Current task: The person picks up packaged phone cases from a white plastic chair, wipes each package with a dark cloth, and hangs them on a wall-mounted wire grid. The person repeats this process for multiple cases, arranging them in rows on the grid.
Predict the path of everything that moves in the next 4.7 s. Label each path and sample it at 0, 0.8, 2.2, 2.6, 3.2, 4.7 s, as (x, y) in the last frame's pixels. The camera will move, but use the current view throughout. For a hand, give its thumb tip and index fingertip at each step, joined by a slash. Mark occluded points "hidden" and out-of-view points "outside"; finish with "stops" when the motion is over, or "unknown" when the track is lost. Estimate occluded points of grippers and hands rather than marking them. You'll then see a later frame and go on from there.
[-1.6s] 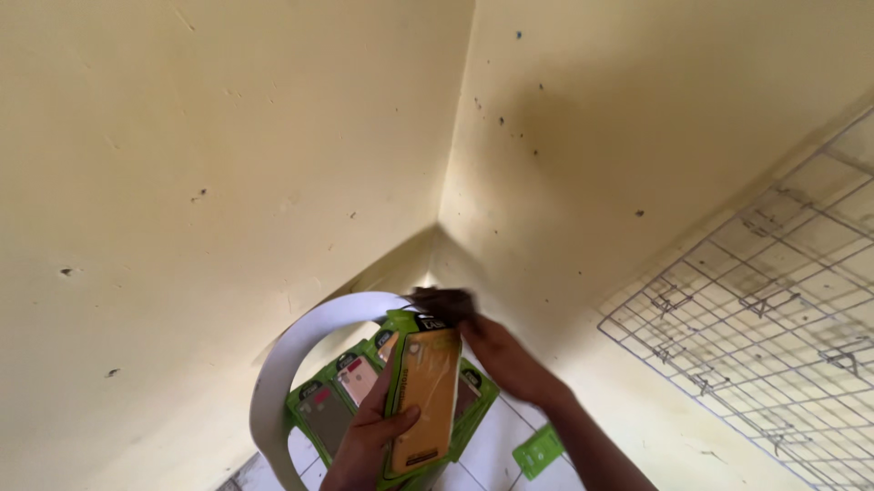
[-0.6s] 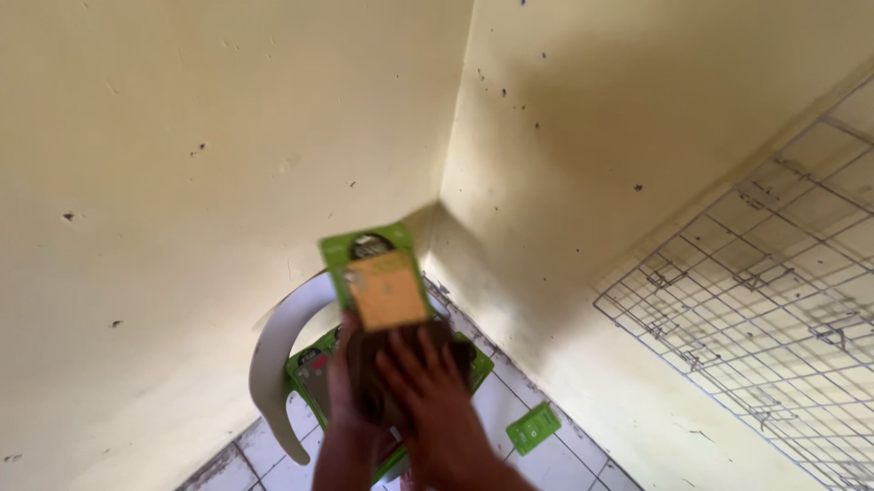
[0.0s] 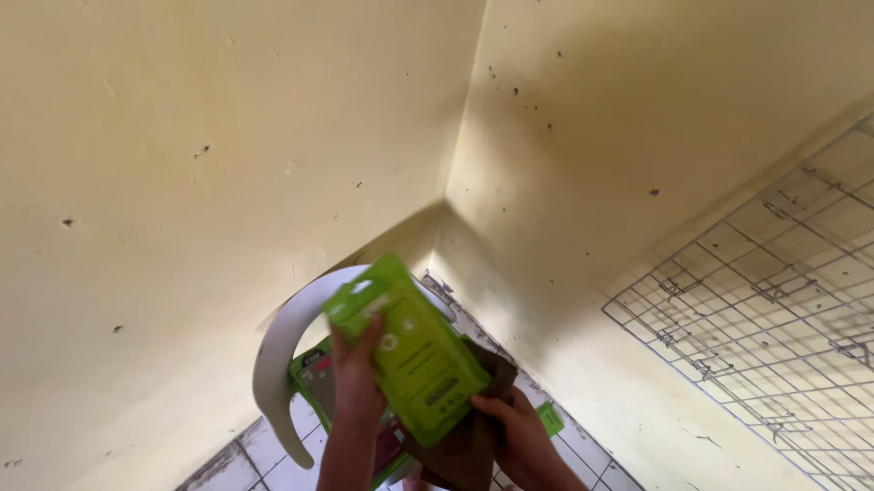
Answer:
dark cloth: (467, 430) (381, 406) hidden hidden hidden hidden
orange phone case in green package: (407, 351) (347, 325) (564, 378) (824, 484) outside outside
left hand: (375, 318)/(358, 293) (284, 305)/(299, 271) (576, 360)/(586, 355) (801, 441)/(817, 402) outside outside
right hand: (485, 394)/(479, 379) (386, 467)/(357, 412) (567, 402)/(571, 381) outside unknown

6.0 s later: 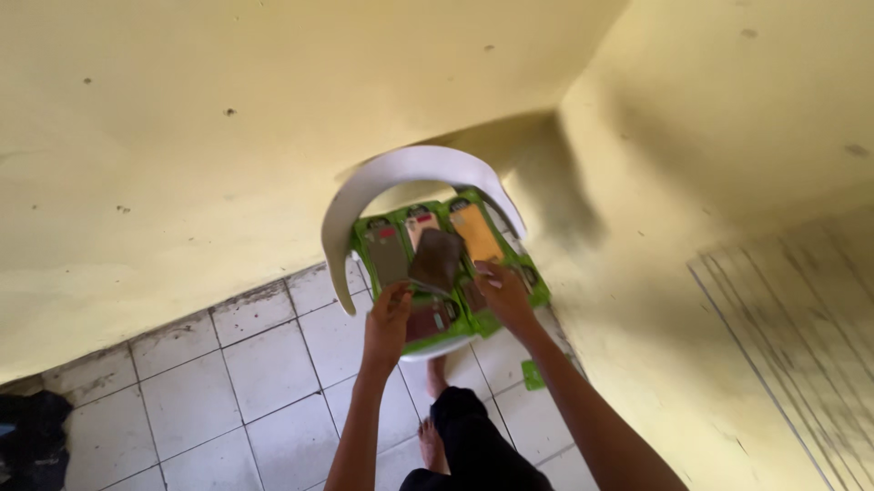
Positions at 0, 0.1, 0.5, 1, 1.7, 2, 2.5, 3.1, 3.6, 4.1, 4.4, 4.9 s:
dark cloth: (436, 259) (436, 259) (449, 257) (456, 245) (431, 226) (397, 318) (481, 357) (435, 233) (433, 314) (497, 289) (461, 269) (518, 247)
black phone case in green package: (386, 254) (386, 254) (399, 255) (400, 270) (410, 280) (398, 246) (400, 244) (411, 306) (419, 272) (420, 262) (365, 305) (419, 321)
left hand: (407, 299)/(406, 286) (408, 284)/(404, 274) (404, 277)/(374, 260) (396, 281)/(382, 255) (391, 263)/(430, 249) (361, 224)/(405, 209) (368, 226)/(372, 200) (393, 236)/(429, 226) (391, 241)/(422, 248) (394, 255)/(392, 239) (345, 293)/(341, 285) (410, 305)/(409, 297)
right hand: (477, 278)/(478, 264) (467, 270)/(473, 255) (463, 273)/(486, 256) (470, 261)/(475, 258) (430, 269)/(436, 209) (364, 357)/(377, 282) (499, 306)/(493, 292) (403, 268)/(404, 214) (400, 363)/(399, 296) (479, 282)/(473, 279) (446, 293)/(450, 297) (472, 289)/(476, 280)

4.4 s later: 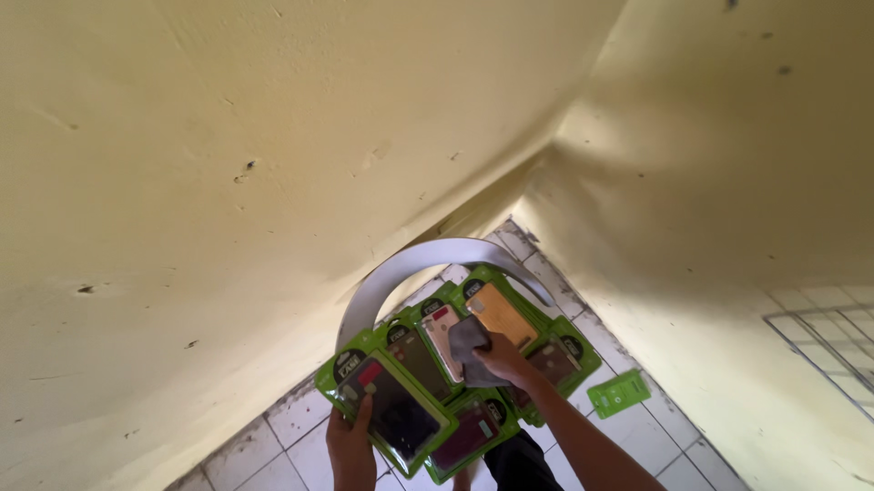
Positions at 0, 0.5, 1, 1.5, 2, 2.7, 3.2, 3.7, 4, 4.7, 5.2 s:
dark cloth: (472, 349) (520, 326) (520, 326) (520, 326) (520, 326) (520, 326) (520, 326) (520, 326) (520, 326) (520, 326) (446, 262)
black phone case in green package: (389, 404) (448, 405) outside outside hidden hidden hidden hidden hidden hidden hidden
left hand: (366, 398)/(360, 388) (434, 393)/(431, 381) outside/(727, 487) outside unknown
right hand: (471, 352)/(477, 353) (495, 347)/(496, 333) outside outside unknown

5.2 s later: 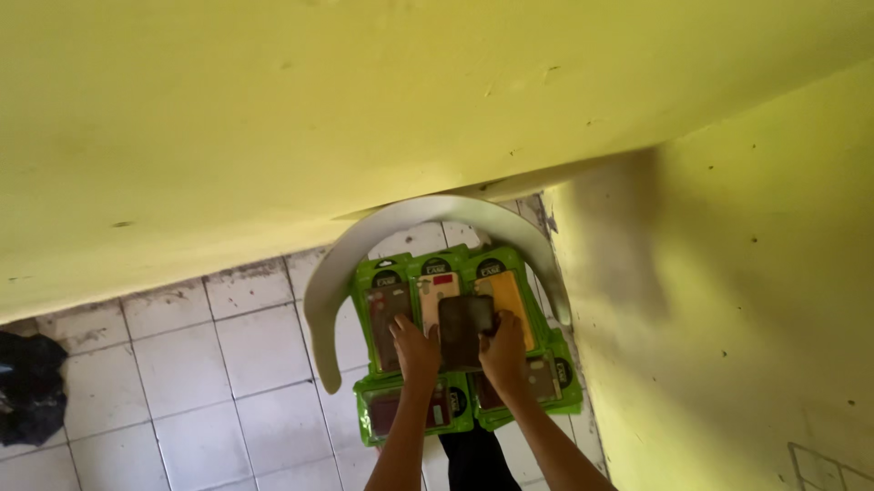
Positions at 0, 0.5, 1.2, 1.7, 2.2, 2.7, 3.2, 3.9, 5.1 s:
dark cloth: (464, 330) (506, 363) outside outside outside outside outside outside (498, 350)
pink phone case in green package: (436, 300) (413, 346) (364, 451) outside outside outside outside (361, 475) (446, 424)
left hand: (434, 327)/(401, 317) (408, 358)/(398, 328) (314, 443)/(369, 418) outside/(407, 477) outside/(364, 469) outside/(278, 485) outside/(381, 490) (271, 486)/(302, 411) (429, 406)/(420, 393)
right hand: (480, 334)/(499, 313) (515, 352)/(514, 333) outside outside outside outside outside outside/(435, 478) (503, 367)/(512, 344)

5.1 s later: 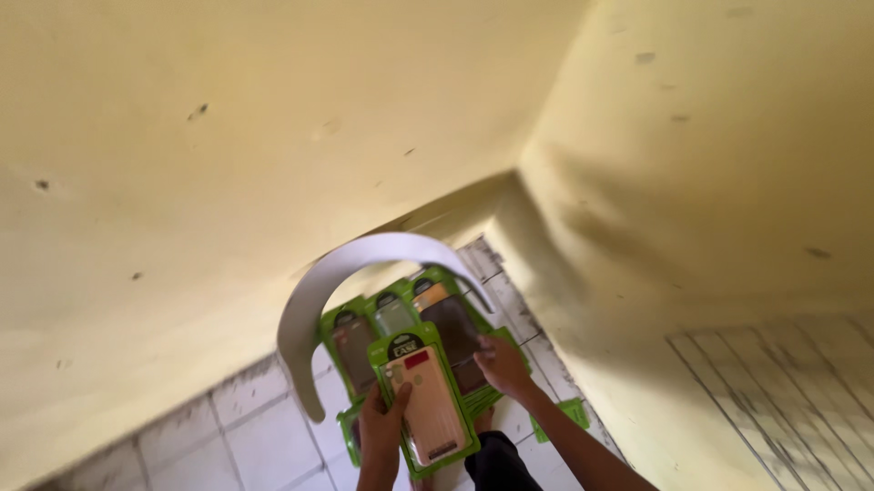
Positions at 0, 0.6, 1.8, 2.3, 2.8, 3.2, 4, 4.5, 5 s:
dark cloth: (453, 331) (408, 296) (408, 296) (408, 296) (408, 296) (408, 296) (408, 296) (425, 302) (483, 316)
pink phone case in green package: (425, 400) outside hidden hidden hidden hidden hidden hidden hidden
left hand: (406, 388)/(403, 385) outside unknown
right hand: (476, 354)/(481, 336) outside unknown

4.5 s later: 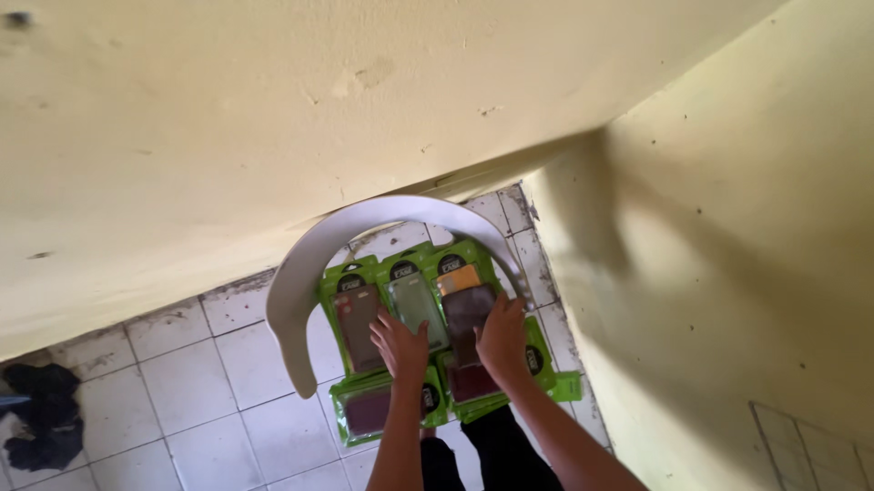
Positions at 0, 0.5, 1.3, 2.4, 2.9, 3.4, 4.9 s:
dark cloth: (468, 319) (535, 356) (579, 355) outside outside outside (450, 402)
orange phone case in green package: (459, 281) (459, 281) (459, 371) outside outside outside outside
left hand: (425, 323)/(383, 310) (470, 303)/(428, 290) (434, 344)/(426, 330) outside outside outside (277, 437)/(267, 393)
right hand: (479, 325)/(508, 288) (544, 365)/(543, 344) (591, 358)/(576, 346) outside outside outside (460, 380)/(462, 365)

